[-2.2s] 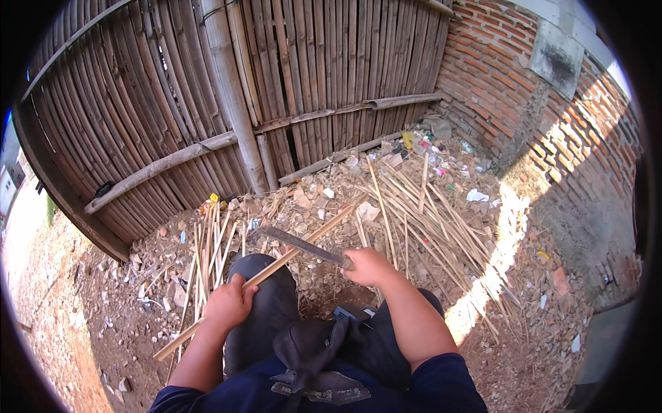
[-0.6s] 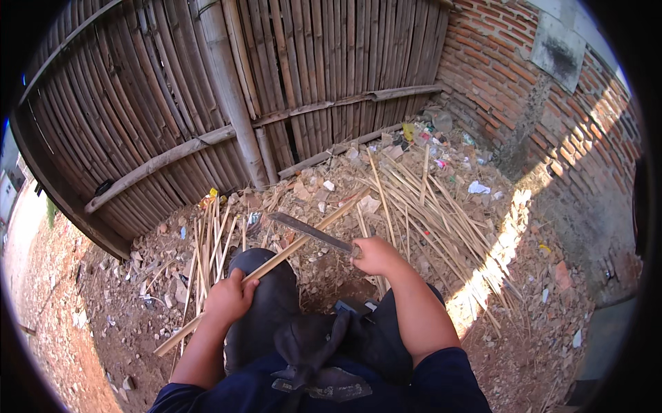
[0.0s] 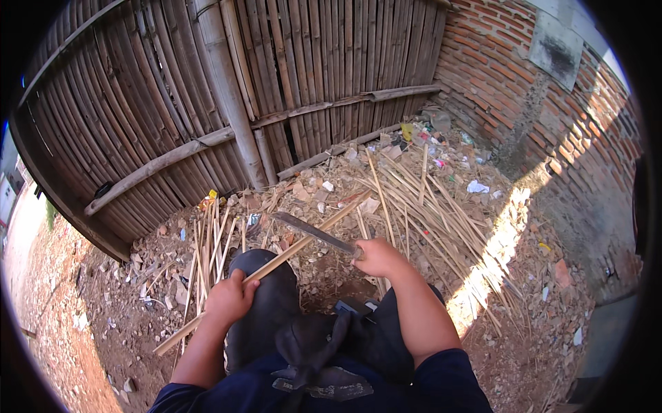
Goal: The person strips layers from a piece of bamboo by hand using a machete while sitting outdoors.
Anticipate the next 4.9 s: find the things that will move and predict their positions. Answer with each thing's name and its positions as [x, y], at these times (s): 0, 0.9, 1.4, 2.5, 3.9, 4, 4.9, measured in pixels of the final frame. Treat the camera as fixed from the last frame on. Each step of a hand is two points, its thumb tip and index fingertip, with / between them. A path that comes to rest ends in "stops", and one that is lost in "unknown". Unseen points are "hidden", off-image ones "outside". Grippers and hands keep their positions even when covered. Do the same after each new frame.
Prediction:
dark steel machete: [321, 234] [308, 242] [308, 241] [305, 241] [303, 242] [305, 241] [297, 254]
right hand: [353, 263]/[355, 250] [347, 268]/[350, 256] [344, 268]/[348, 257] [343, 270]/[346, 259] [344, 270]/[348, 253] [344, 270]/[348, 254] [344, 272]/[342, 260]

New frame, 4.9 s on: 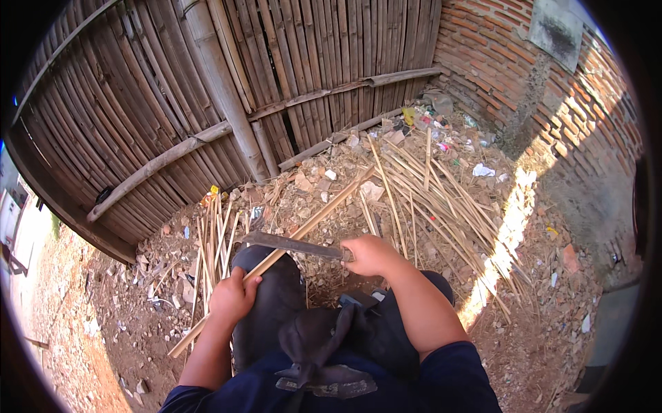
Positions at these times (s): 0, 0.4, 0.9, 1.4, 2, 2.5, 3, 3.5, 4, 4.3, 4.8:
dark steel machete: [299, 247] [302, 246] [307, 237] [304, 245] [315, 230] [309, 241] [310, 235] [336, 214] [334, 213] [312, 235] [327, 222]
right hand: [348, 264]/[346, 251] [351, 261]/[351, 249] [353, 259]/[355, 245] [353, 263]/[351, 249] [356, 257]/[357, 246] [354, 261]/[354, 250] [355, 257]/[356, 244] [368, 248]/[371, 234] [367, 248]/[370, 235] [353, 260]/[354, 246] [362, 253]/[364, 240]

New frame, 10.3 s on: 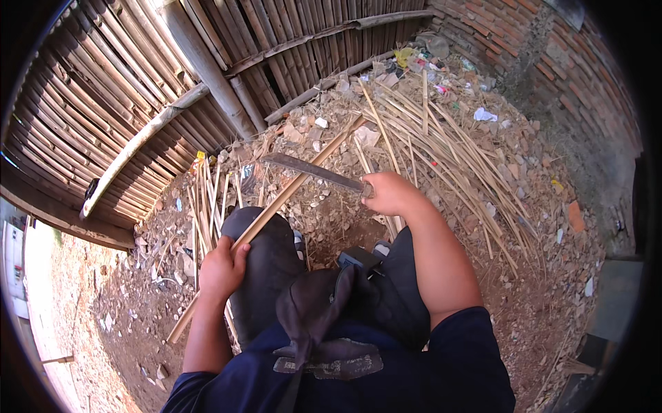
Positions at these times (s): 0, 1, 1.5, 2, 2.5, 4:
dark steel machete: [318, 172] [305, 187] [305, 189] [302, 194] [298, 198] [319, 173]
long split bamboo strip: [263, 219] [259, 225] stops
right hand: [364, 204]/[363, 185] [356, 213]/[355, 199] [355, 215]/[354, 198] [354, 213]/[354, 196] [351, 218]/[352, 202] [360, 206]/[363, 189]

